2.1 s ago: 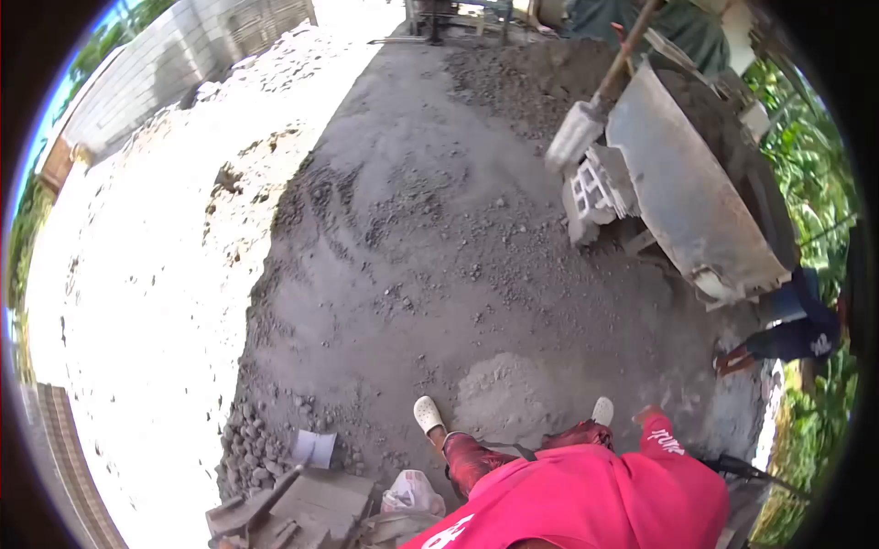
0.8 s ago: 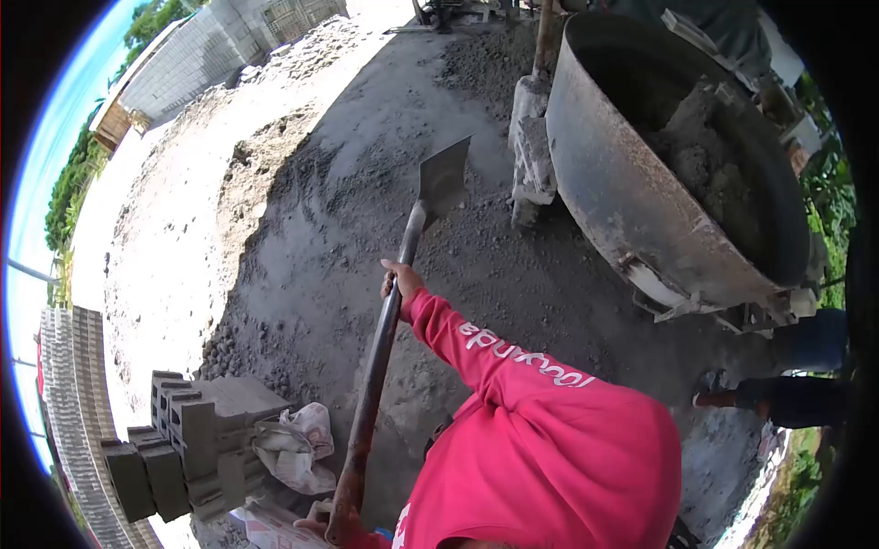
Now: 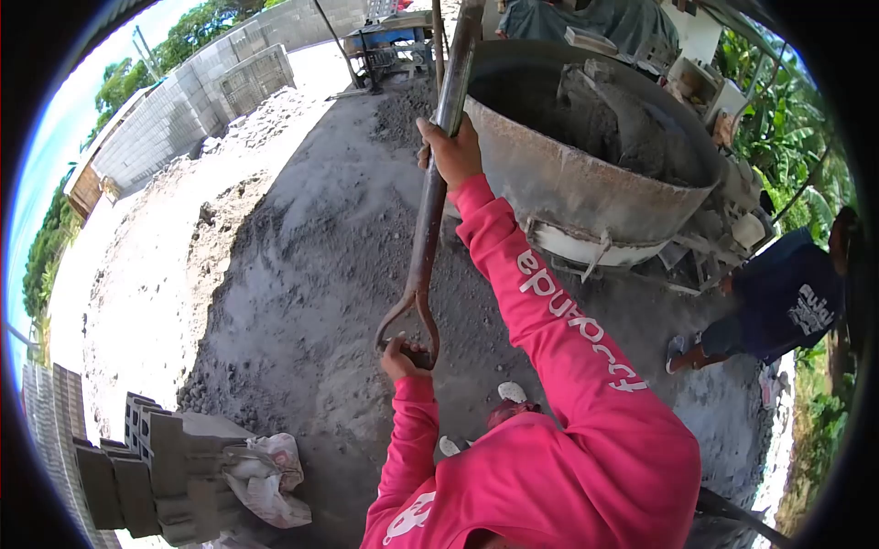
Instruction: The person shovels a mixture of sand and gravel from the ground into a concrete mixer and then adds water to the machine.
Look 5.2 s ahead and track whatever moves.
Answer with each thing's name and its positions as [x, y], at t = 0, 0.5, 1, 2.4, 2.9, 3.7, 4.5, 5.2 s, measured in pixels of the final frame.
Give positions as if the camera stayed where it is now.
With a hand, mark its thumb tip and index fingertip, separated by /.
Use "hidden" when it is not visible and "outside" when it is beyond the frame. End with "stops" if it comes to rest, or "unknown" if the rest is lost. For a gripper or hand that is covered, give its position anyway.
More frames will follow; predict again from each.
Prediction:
metal shovel with D-handle: [439, 167] [476, 205] [498, 269] [483, 437] [456, 414] [484, 72] [468, 153] [375, 501]
left hand: [401, 339]/[400, 344] [476, 362]/[478, 366] [497, 411]/[498, 415] [571, 467]/[570, 472] [578, 499]/[577, 505] [449, 45]/[433, 46] [398, 288]/[388, 292] outside
right hand: [422, 128]/[438, 125] [491, 199]/[496, 195] [490, 252]/[496, 248] [471, 441]/[473, 439] [451, 428]/[455, 426] [486, 67]/[478, 70] [472, 123]/[469, 131] [363, 484]/[367, 483]

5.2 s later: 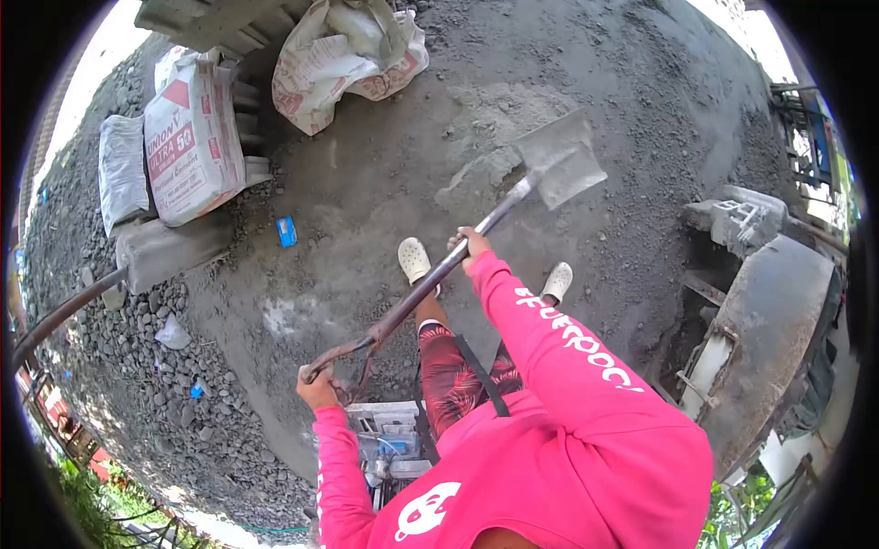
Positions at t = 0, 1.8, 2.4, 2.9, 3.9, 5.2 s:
metal shovel with D-handle: [450, 264] [807, 295] [825, 410] hidden [703, 263] [445, 291]
left hand: [329, 371]/[324, 369] [836, 371]/[832, 390] [814, 428]/[818, 435] unknown
right hand: [462, 229]/[464, 232] [826, 288]/[815, 273] [829, 388]/[825, 378] [830, 379]/[829, 376] [713, 210]/[712, 219] [443, 274]/[445, 278]

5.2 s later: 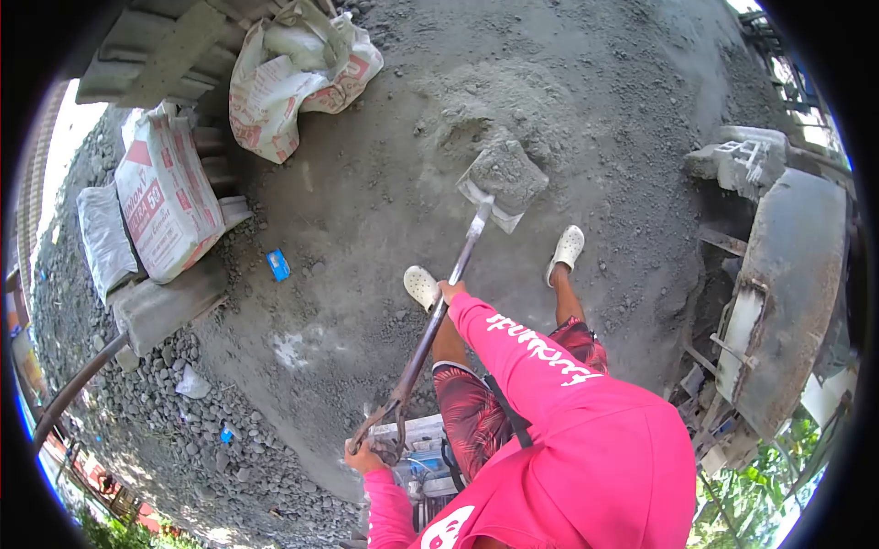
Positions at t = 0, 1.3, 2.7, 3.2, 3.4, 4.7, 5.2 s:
metal shovel with D-handle: [444, 302] hidden [330, 299] [315, 270] [341, 221] hidden hidden

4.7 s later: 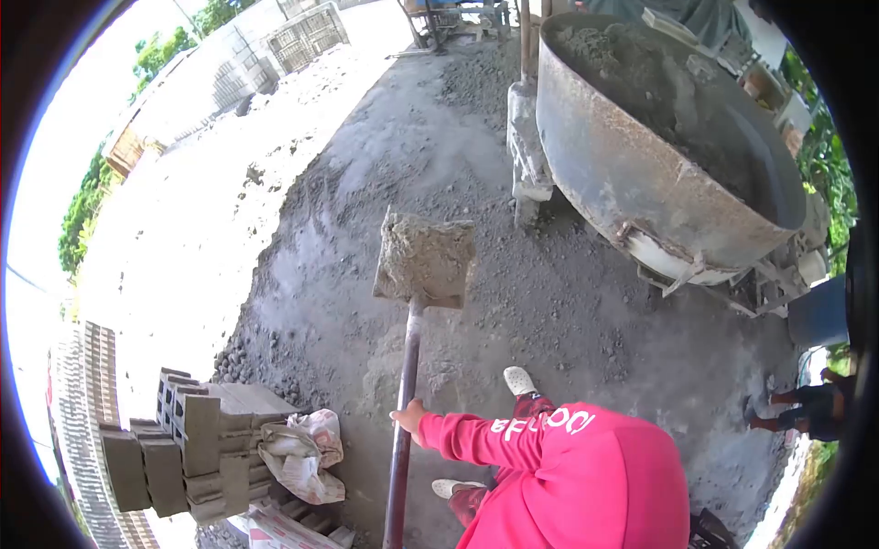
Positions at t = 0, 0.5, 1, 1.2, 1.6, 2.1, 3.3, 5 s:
metal shovel with D-handle: hidden [518, 3] outside outside [590, 104] [577, 100] [446, 542] [489, 168]

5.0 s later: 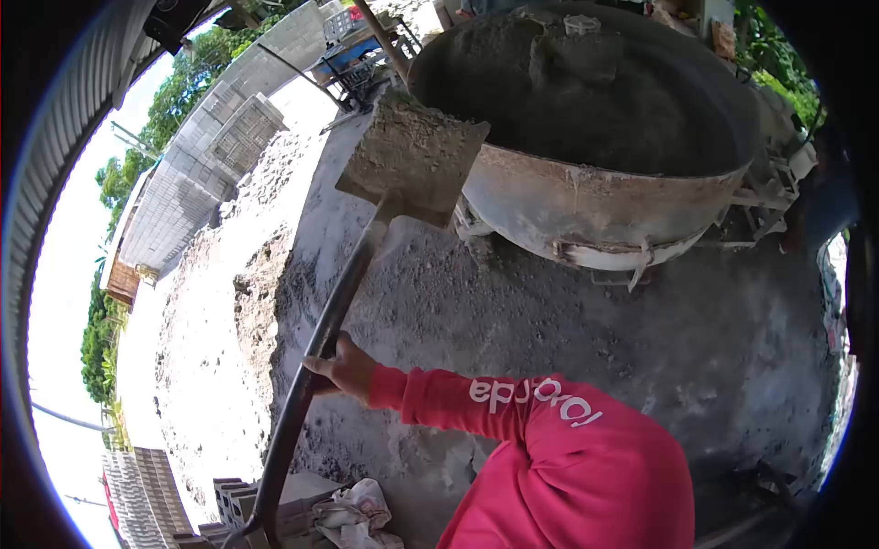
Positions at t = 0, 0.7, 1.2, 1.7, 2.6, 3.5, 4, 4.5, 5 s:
metal shovel with D-handle: [334, 318] [500, 27] [355, 215] [318, 401] [481, 522] [405, 423] [343, 230] [383, 294] [381, 494]
left hand: [252, 542]/[253, 543] [137, 58]/[135, 19] [223, 443]/[219, 454] [340, 525]/[338, 529] outside outside [265, 418]/[257, 428] [373, 457]/[360, 458] outside
right hand: [307, 358]/[319, 345] [528, 32]/[505, 28] [395, 161]/[392, 167] [323, 349]/[326, 333] [489, 511]/[493, 512] [411, 430]/[417, 421] [380, 141]/[376, 158] [409, 211]/[415, 219] [378, 449]/[383, 447]

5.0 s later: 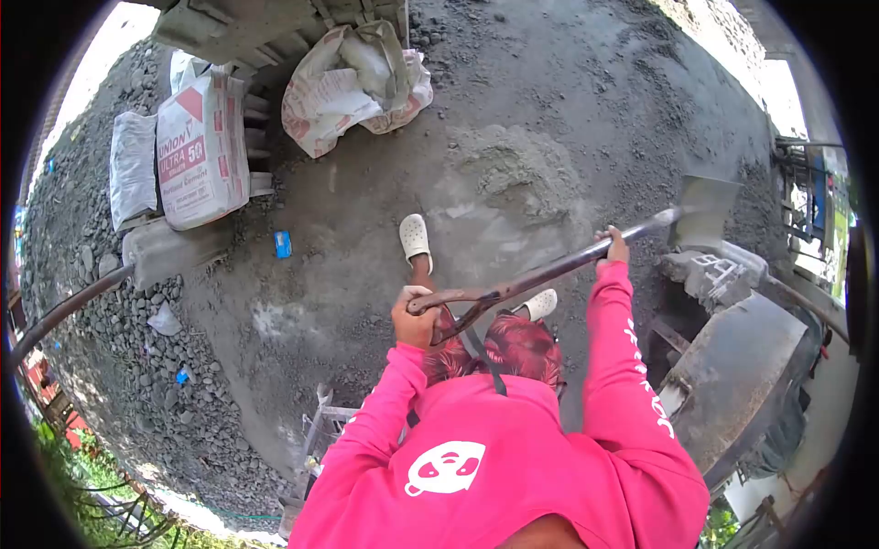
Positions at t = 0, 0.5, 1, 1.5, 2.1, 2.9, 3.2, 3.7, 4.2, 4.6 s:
metal shovel with D-handle: [577, 258] [313, 217] [402, 161] [506, 226] [801, 372] [783, 402] [694, 314] [351, 285] [440, 220] [451, 246]
left hand: [435, 307]/[428, 295] [195, 279]/[193, 272] [304, 191]/[299, 186] [355, 314]/[344, 303] [787, 369]/[793, 361] [741, 396]/[753, 407] [548, 343]/[547, 324] [248, 371]/[243, 366] [349, 255]/[344, 251] [352, 315]/[347, 308]
right hand: [611, 226]/[609, 231] [322, 209]/[323, 215] [430, 152]/[432, 156] [497, 214]/[501, 218] [806, 348]/[800, 343] [792, 385]/[786, 378] [723, 277]/[718, 282] [354, 270]/[355, 276] [460, 205]/[462, 211] [454, 231]/[460, 236]

